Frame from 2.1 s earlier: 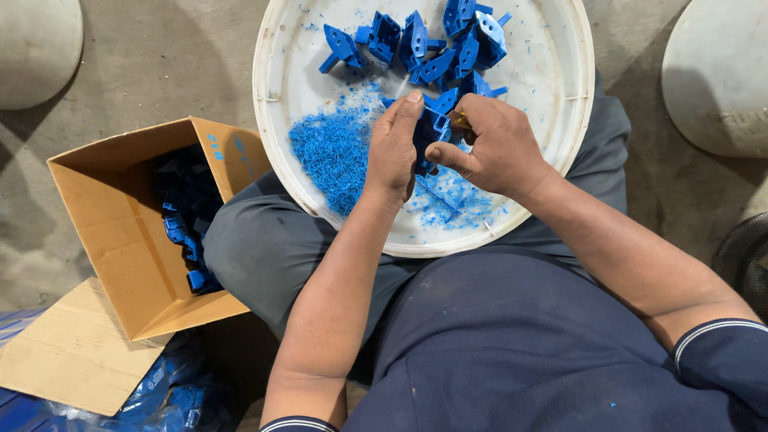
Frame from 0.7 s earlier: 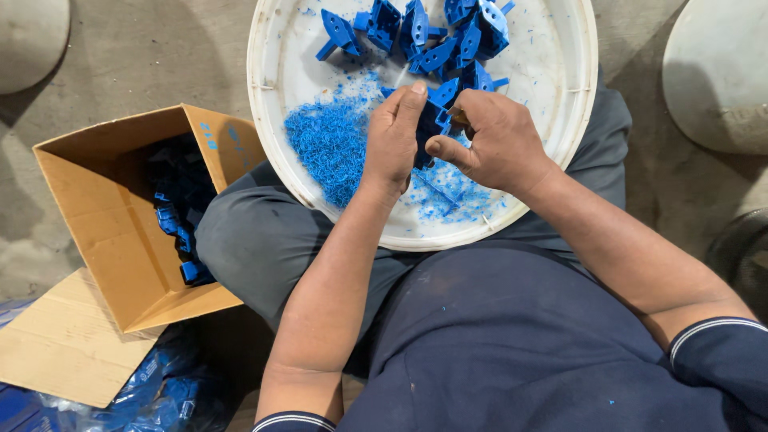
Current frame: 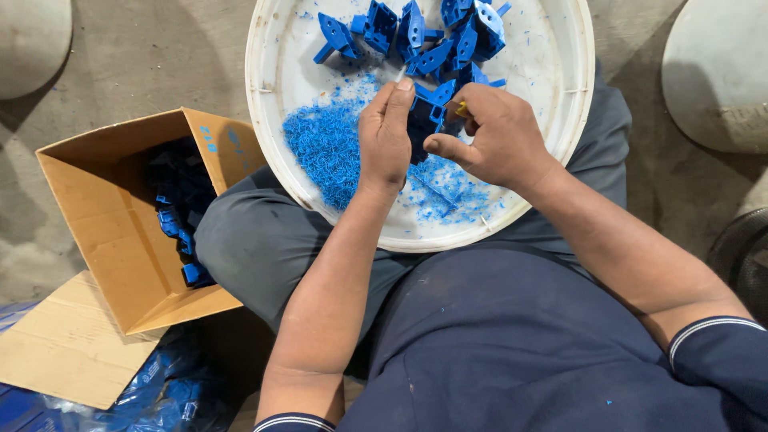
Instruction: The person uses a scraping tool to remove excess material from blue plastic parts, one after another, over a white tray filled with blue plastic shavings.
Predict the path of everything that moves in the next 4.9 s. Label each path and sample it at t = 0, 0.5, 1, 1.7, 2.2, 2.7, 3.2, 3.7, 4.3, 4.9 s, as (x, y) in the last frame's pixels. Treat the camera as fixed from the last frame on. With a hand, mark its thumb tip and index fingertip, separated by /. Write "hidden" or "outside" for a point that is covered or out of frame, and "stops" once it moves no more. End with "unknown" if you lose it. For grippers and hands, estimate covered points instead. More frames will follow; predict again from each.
blue plastic part: (427, 115) (432, 114) (427, 111) (429, 107) (425, 100) (427, 101) (428, 103) (428, 101) (424, 117) (422, 117)
yellow utility knife: (461, 109) (456, 121) (458, 104) (447, 126) (452, 110) (452, 114) (452, 123) (452, 117) (447, 112) (447, 107)
left hand: (404, 83)/(420, 108) (411, 83)/(417, 116) (399, 80)/(409, 104) (407, 81)/(413, 107) (405, 101)/(401, 99) (411, 114)/(407, 107) (412, 114)/(408, 107) (407, 94)/(410, 92) (409, 84)/(418, 111) (408, 81)/(413, 111)
right hand: (423, 150)/(460, 121) (423, 148)/(463, 132) (423, 143)/(460, 117) (418, 146)/(456, 139) (419, 137)/(446, 117) (415, 139)/(448, 119) (416, 141)/(453, 131) (419, 138)/(452, 125) (416, 168)/(446, 118) (413, 168)/(450, 116)

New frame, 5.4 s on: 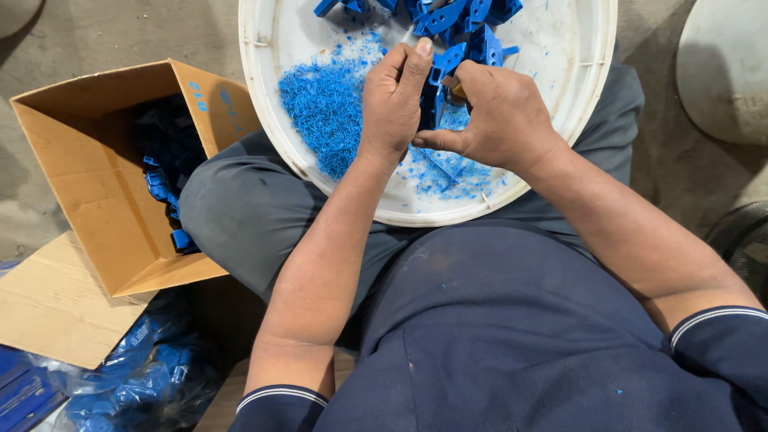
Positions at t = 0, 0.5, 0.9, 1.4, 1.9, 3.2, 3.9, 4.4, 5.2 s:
blue plastic part: (434, 86) (435, 86) (433, 86) (433, 85) (432, 84) (417, 79) (421, 74) (418, 86) (414, 81)
yellow utility knife: (456, 88) (454, 93) (459, 88) (454, 92) (453, 96) (452, 109) (453, 102) (459, 61) (450, 102)
left hand: (424, 46)/(424, 83) (424, 46)/(424, 82) (419, 43)/(425, 76) (420, 42)/(422, 78) (419, 43)/(423, 76) (374, 38)/(387, 51) (380, 49)/(388, 45) (399, 35)/(409, 50) (387, 30)/(394, 63)
right hand: (416, 150)/(464, 95) (415, 146)/(470, 106) (414, 141)/(465, 104) (413, 140)/(465, 103) (413, 138)/(457, 106) (417, 132)/(454, 120) (418, 107)/(452, 116) (457, 51)/(466, 54) (430, 122)/(444, 100)

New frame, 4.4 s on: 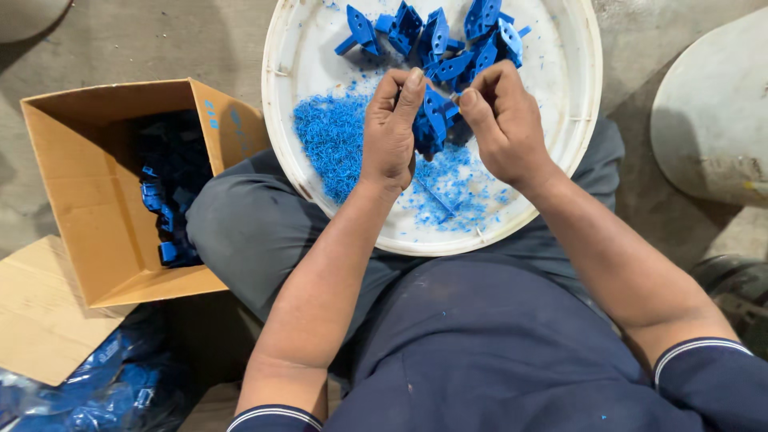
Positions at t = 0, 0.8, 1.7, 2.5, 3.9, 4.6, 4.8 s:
blue plastic part: (431, 120) (426, 116) (431, 118) (426, 121) (438, 119) (363, 146) (363, 156)
yellow utility knife: (468, 102) (458, 137) (455, 130) (471, 131) (464, 133) (445, 194) (425, 185)
left hand: (418, 76)/(424, 89) (406, 70)/(409, 99) (416, 73)/(417, 101) (421, 76)/(415, 106) (415, 102)/(409, 99) (342, 127)/(344, 136) (346, 137)/(341, 146)
right hand: (467, 93)/(475, 96) (439, 153)/(452, 134) (418, 156)/(444, 126) (414, 166)/(445, 133) (441, 138)/(449, 140) (443, 202)/(421, 183) (433, 192)/(412, 173)

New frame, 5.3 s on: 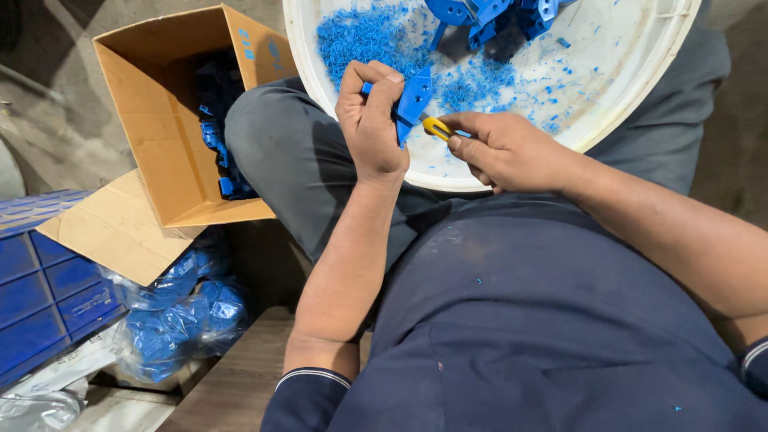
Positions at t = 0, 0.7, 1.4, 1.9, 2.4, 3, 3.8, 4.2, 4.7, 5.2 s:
yellow utility knife: (445, 132) (449, 128) (449, 120) (453, 115) (447, 113) (463, 113) (461, 105) (445, 120) (450, 132) (440, 120)
left hand: (394, 80)/(385, 92) (397, 79)/(389, 92) (395, 72)/(392, 90) (395, 69)/(389, 89) (393, 72)/(390, 88) (393, 71)/(386, 85) (399, 64)/(398, 71) (403, 72)/(400, 84) (402, 74)/(398, 82) (400, 69)/(394, 81)
right hand: (454, 142)/(435, 125) (459, 144)/(442, 114) (458, 138)/(449, 110) (460, 135)/(451, 105) (454, 130)/(449, 105) (466, 132)/(474, 122) (474, 124)/(459, 87) (466, 136)/(449, 107) (467, 143)/(445, 120) (460, 134)/(442, 111)

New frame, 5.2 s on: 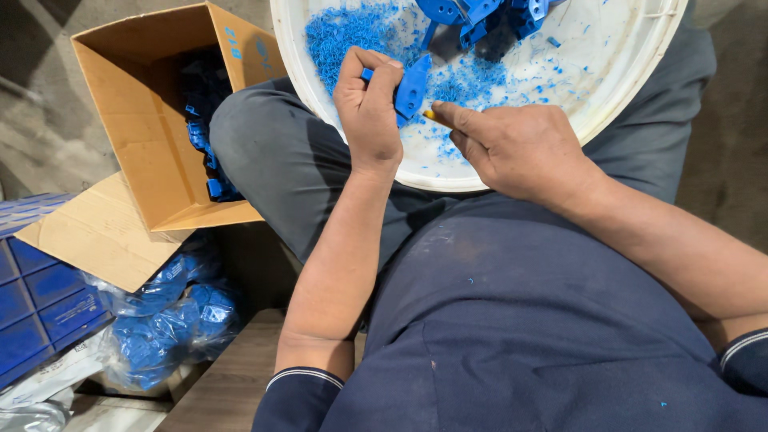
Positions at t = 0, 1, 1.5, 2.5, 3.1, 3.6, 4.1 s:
blue plastic part: (410, 90) (407, 89) (410, 93) (445, 93) (447, 129) (448, 125) (446, 107)
yellow utility knife: (434, 116) (437, 126) (444, 111) (490, 63) (475, 144) (471, 141) (475, 120)
left hand: (394, 65)/(387, 77) (388, 65)/(381, 80) (393, 68)/(386, 83) (468, 121)/(450, 64) (467, 173)/(467, 108) (473, 167)/(467, 109) (487, 139)/(464, 95)
right hand: (455, 131)/(436, 107) (457, 143)/(439, 117) (460, 131)/(443, 106) (482, 92)/(478, 83) (486, 153)/(488, 132) (480, 149)/(483, 131) (484, 135)/(485, 116)

